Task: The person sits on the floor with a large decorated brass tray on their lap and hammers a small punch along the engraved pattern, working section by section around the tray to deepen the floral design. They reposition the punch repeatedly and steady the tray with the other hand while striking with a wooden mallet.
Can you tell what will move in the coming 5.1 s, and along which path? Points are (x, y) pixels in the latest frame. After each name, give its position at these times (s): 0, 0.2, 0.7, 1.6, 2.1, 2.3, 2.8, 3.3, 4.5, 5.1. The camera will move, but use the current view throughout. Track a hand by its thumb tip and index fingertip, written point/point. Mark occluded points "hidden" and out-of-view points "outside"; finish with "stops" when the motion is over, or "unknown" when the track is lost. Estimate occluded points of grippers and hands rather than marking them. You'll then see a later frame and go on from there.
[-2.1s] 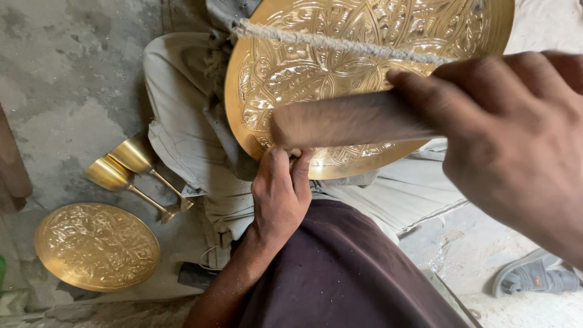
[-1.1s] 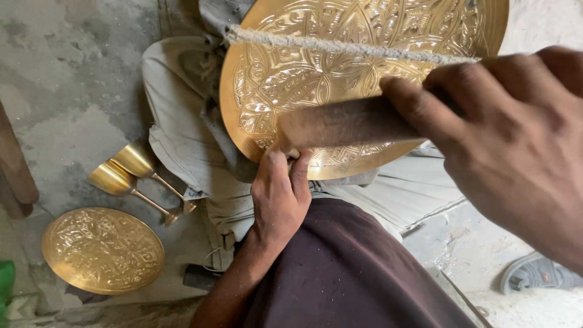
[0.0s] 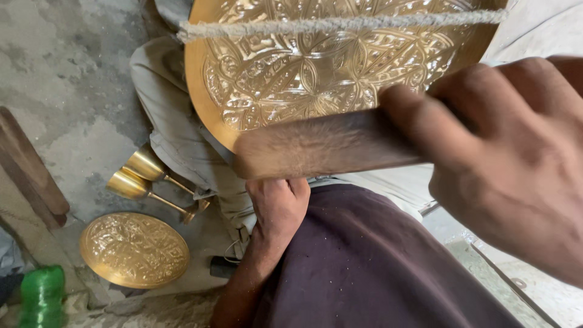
wooden mallet stick: (401, 135) (420, 131) (419, 63) (394, 89) (398, 88) (440, 28) (400, 54) (495, 95) (493, 184) (514, 152)
small metal punch: (277, 158) (272, 166) (280, 144) (282, 146) (282, 150) (277, 140) (278, 140) (221, 180) (336, 148) (381, 125)
left hand: (298, 151)/(289, 143) (287, 156)/(270, 145) (297, 143)/(280, 135) (295, 143)/(277, 132) (294, 143)/(275, 132) (295, 142)/(276, 133) (294, 143)/(278, 137) (244, 174)/(228, 166) (346, 166)/(346, 142) (378, 147)/(381, 120)
right hand: (443, 138)/(392, 83) (459, 123)/(414, 85) (432, 96)/(444, 29) (430, 84)/(378, 46) (454, 80)/(420, 61) (421, 89)/(422, 16) (434, 101)/(401, 43) (517, 96)/(538, 55) (468, 183)/(481, 176) (465, 178)/(501, 155)

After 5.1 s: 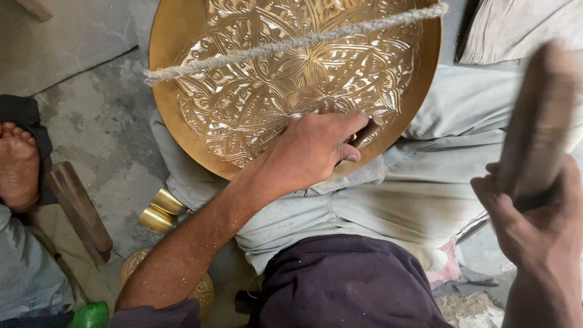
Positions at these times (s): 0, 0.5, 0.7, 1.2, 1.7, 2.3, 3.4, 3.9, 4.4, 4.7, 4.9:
wooden mallet stick: (533, 146) (483, 164) (464, 176) (457, 190) (462, 195) (476, 210) (472, 210) (466, 226) (455, 227) (433, 211) (469, 196)
small metal punch: (362, 133) (373, 144) (371, 150) (372, 156) (369, 159) (366, 163) (356, 170) (354, 174) (348, 176) (338, 174) (344, 185)
left hand: (363, 156)/(361, 128) (360, 153)/(367, 146) (360, 151)/(373, 148) (359, 154)/(366, 155) (357, 158)/(373, 156) (353, 169)/(374, 159) (346, 165)/(356, 163) (340, 175)/(359, 167) (349, 178)/(357, 164) (338, 167)/(359, 159) (318, 174)/(342, 171)
right hand: (479, 183)/(520, 152) (471, 190)/(485, 166) (457, 199)/(485, 169) (445, 215)/(469, 191) (447, 222)/(460, 209) (430, 226)/(460, 202) (416, 235)/(451, 208) (419, 241)/(453, 218) (411, 239)/(438, 211) (407, 241)/(440, 216) (425, 228)/(454, 216)

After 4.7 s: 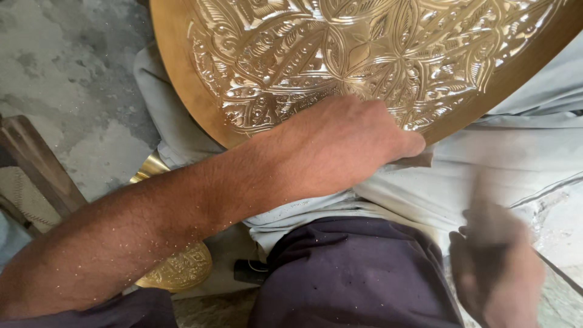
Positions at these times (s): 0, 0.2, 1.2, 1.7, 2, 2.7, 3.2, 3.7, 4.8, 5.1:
wooden mallet stick: (492, 205) (547, 193) (510, 77) (467, 63) (488, 62) (415, 41) (480, 66) (493, 73) outside outside
small metal punch: (408, 161) (430, 182) (296, 145) (293, 144) (292, 146) (300, 154) (303, 153) (304, 156) (367, 124) (443, 116)
left hand: (412, 153)/(441, 143) (392, 164)/(423, 161) (319, 143)/(296, 147) (317, 145)/(294, 147) (315, 144)/(293, 150) (325, 153)/(303, 154) (323, 149)/(303, 150) (324, 150)/(306, 154) (398, 145)/(379, 120) (431, 139)/(451, 101)
right hand: (454, 236)/(498, 211) (480, 225)/(518, 214) outside (579, 53)/(520, 6) (559, 44)/outside (537, 61)/(500, 12) outside (534, 35)/outside (566, 183)/outside (543, 200)/(582, 180)

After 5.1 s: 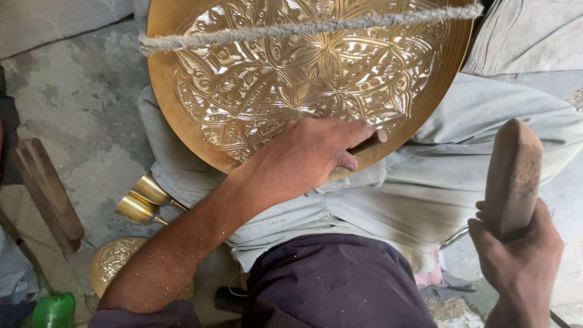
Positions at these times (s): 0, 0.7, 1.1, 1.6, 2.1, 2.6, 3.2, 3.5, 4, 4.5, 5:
wooden mallet stick: (510, 191) (455, 184) (482, 213) (486, 217) (473, 210) (477, 205) (439, 214) (430, 219) (437, 224) (444, 219) (464, 177)
small metal punch: (366, 142) (373, 153) (372, 162) (376, 163) (372, 163) (365, 164) (365, 176) (360, 178) (353, 176) (344, 182) (244, 144)
left hand: (360, 160)/(371, 130) (360, 153)/(373, 151) (358, 162)/(381, 159) (360, 160)/(384, 154) (358, 161)/(379, 156) (351, 161)/(375, 155) (350, 168)/(362, 167) (345, 173)/(354, 170) (338, 173)/(344, 167) (329, 176)/(332, 175) (269, 150)/(249, 140)
right hand: (475, 220)/(504, 203) (454, 200)/(476, 173) (437, 218)/(469, 198) (445, 216)/(475, 198) (431, 217)/(459, 196) (425, 220)/(456, 197) (425, 231)/(448, 212) (416, 240)/(444, 216) (405, 244)/(432, 220) (401, 244)/(430, 218) (431, 210)/(458, 186)

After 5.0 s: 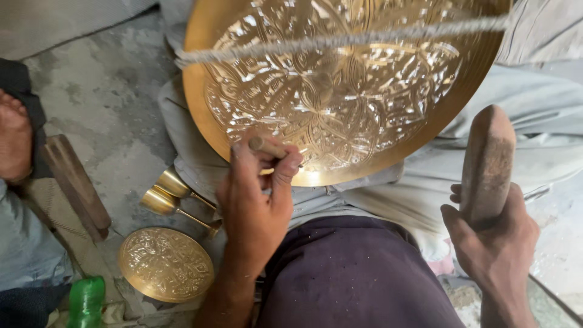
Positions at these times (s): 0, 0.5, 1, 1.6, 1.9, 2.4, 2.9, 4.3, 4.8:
wooden mallet stick: (486, 178) (477, 96) (431, 82) (436, 96) (478, 85) (459, 170) (453, 165) (435, 100) (401, 64)
small metal punch: (272, 149) (283, 149) (290, 169) (309, 145) (318, 135) (362, 150) (352, 143) (307, 146) (297, 146)
left hand: (295, 155)/(277, 145) (305, 148)/(285, 146) (304, 159)/(291, 162) (324, 148)/(305, 142) (337, 151)/(321, 129) (343, 153)/(356, 143) (337, 148)/(350, 132) (322, 145)/(306, 149) (317, 148)/(303, 150)
right hand: (451, 209)/(479, 186) (520, 86)/(514, 47) (410, 75)/(365, 18) (489, 94)/(464, 48) (493, 114)/(507, 63) (468, 195)/(473, 159) (472, 165)/(471, 139) (468, 93)/(438, 54) (474, 82)/(446, 23)

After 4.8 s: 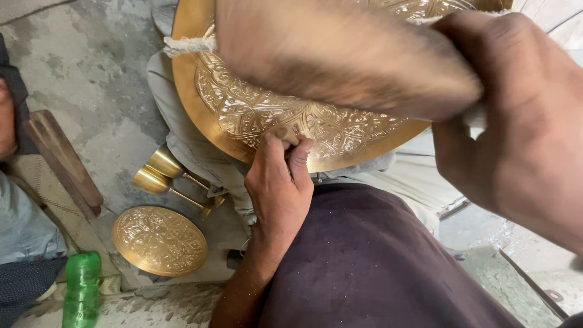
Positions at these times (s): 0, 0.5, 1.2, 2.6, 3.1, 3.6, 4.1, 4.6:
wooden mallet stick: (392, 64) (415, 66) (425, 99) (432, 107) (420, 91) (345, 121) (394, 100) (488, 106)
small metal punch: (289, 137) (299, 130) (301, 138) (296, 139) (284, 150) (304, 143) (325, 135) (346, 128)
left hand: (308, 139)/(295, 140) (314, 137)/(300, 138) (314, 136)/(299, 137) (315, 139)/(300, 141) (307, 144)/(286, 139) (305, 155)/(298, 162) (318, 145)/(303, 150) (339, 132)/(345, 121)
right hand: (459, 85)/(435, 28) (467, 103)/(434, 58) (460, 87)/(430, 57) (464, 110)/(442, 58) (465, 77)/(448, 35) (367, 88)/(328, 34) (438, 97)/(407, 38) (488, 139)/(496, 99)

